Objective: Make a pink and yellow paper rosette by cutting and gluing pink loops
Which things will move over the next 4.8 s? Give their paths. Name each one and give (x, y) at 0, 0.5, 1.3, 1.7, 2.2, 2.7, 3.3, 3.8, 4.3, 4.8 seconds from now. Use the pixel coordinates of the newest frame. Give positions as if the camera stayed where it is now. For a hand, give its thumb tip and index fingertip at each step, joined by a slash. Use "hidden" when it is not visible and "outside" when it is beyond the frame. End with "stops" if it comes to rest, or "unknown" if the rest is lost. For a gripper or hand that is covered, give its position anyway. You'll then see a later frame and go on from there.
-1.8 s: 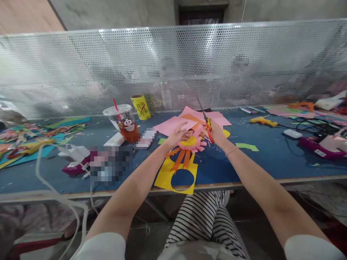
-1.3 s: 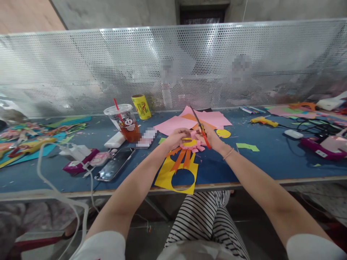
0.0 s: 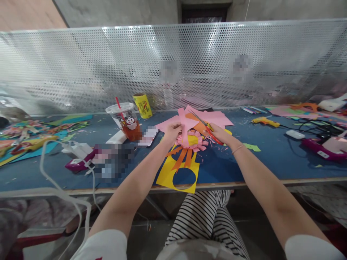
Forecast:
red and yellow scissors: (206, 126) (201, 130) (203, 135) (204, 135) (205, 135) (205, 135) (204, 136) (208, 132) (218, 133) (218, 133)
pink paper loop strip: (184, 125) (178, 126) (188, 121) (189, 122) (189, 122) (190, 122) (191, 123) (181, 114) (192, 123) (192, 123)
left hand: (186, 126)/(185, 126) (179, 121)/(179, 123) (188, 128)/(185, 127) (189, 129)/(187, 128) (189, 129)/(187, 128) (189, 130)/(188, 128) (190, 130)/(188, 129) (183, 123)/(182, 123) (193, 132)/(191, 132) (195, 135)/(193, 135)
right hand: (204, 131)/(206, 130) (202, 136)/(205, 135) (205, 141)/(207, 137) (205, 141)/(208, 139) (207, 140)/(212, 140) (205, 140)/(212, 140) (204, 141)/(210, 140) (210, 135)/(214, 136) (200, 134)/(196, 126) (198, 135)/(193, 135)

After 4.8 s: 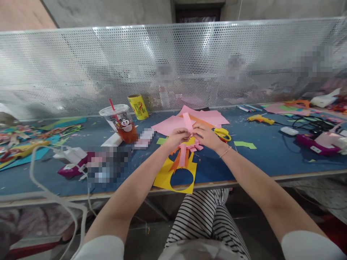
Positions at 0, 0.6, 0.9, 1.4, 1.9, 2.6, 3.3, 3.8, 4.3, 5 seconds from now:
yellow hot glue gun: (260, 118) (260, 118) (260, 118) hidden hidden (213, 117) (211, 120) (211, 119) (220, 122) (235, 127)
pink paper loop strip: (188, 123) (183, 124) (187, 130) (193, 132) (193, 129) (195, 132) (194, 132) (193, 131) (193, 129) (199, 130)
left hand: (191, 135)/(190, 135) (187, 130)/(181, 128) (189, 132)/(189, 129) (191, 134)/(191, 132) (194, 133)/(191, 135) (193, 135)/(193, 136) (194, 136)/(194, 138) (193, 134)/(193, 136) (193, 133)/(192, 134) (196, 135)/(196, 134)
right hand: (194, 135)/(189, 135) (222, 115)/(221, 108) unknown

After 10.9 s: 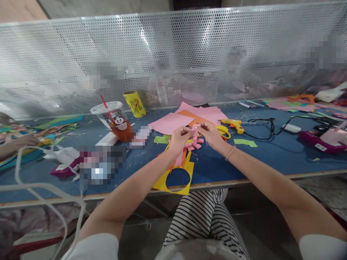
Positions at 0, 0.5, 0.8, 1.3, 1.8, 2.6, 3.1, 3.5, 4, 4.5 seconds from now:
yellow hot glue gun: (234, 124) (234, 124) (234, 124) (234, 124) (234, 124) (234, 124) (234, 124) (234, 122) (211, 113) (209, 115)
right hand: (197, 128)/(198, 129) (197, 128)/(197, 128) (198, 127)/(198, 129) (197, 128)/(199, 128) (198, 127)/(199, 128) (199, 127)/(200, 129) (232, 121)/(240, 120) (233, 125)/(230, 122) (211, 122)/(217, 114) (210, 124)/(216, 118)

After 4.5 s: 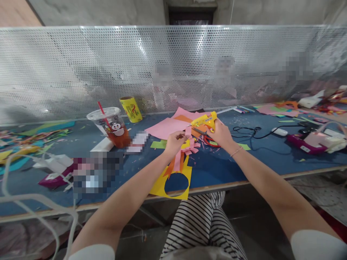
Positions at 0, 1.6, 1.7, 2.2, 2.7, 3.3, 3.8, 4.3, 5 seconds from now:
yellow hot glue gun: (205, 121) (235, 124) (239, 127) stops
pink paper loop strip: (188, 132) (184, 125) (186, 124) (187, 121) (198, 126) (192, 129) (189, 129) (190, 127) (205, 115)
pink and yellow paper rosette: (186, 146) (186, 146) (186, 146) (186, 146) (184, 143) (183, 143) (183, 144) (181, 138) (183, 129)
left hand: (190, 136)/(189, 137) (188, 137)/(187, 128) (190, 138)/(189, 127) (188, 138)/(189, 127) (177, 142)/(171, 136) (174, 142)/(171, 136) (179, 143)/(168, 137) (169, 131)/(167, 128) (178, 134)/(176, 129)
right hand: (207, 129)/(212, 123) (227, 124)/(231, 121) (219, 124)/(222, 120) (190, 120)/(192, 123) (199, 126)/(200, 128) (193, 128)/(195, 133) (192, 130)/(193, 132) (193, 128)/(193, 129) (209, 119)/(208, 118)

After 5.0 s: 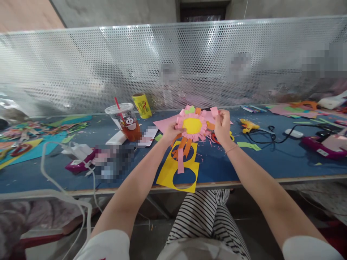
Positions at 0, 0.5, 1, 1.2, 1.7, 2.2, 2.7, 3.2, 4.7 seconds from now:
pink paper loop strip: (215, 112) (216, 111) (229, 108) (227, 109) (216, 113) (213, 116) (210, 116) (205, 119) (209, 116)
pink and yellow paper rosette: (192, 126) (178, 111) (189, 131) (184, 124) (184, 119) (187, 123) (190, 127) (191, 128) (192, 125)
left hand: (187, 129)/(185, 125) (171, 121)/(172, 120) (185, 137)/(186, 137) (180, 130)/(181, 132) (177, 121)/(176, 121) (180, 124)/(179, 122) (183, 127)/(182, 123) (185, 128)/(184, 125) (186, 126)/(182, 123)
right hand: (219, 116)/(217, 115) (220, 113)/(219, 115) (232, 110)/(231, 113) (230, 110)/(229, 113) (219, 114)/(219, 116) (216, 118)/(216, 116) (213, 120)/(210, 113) (211, 124)/(204, 117) (214, 121)/(211, 115)

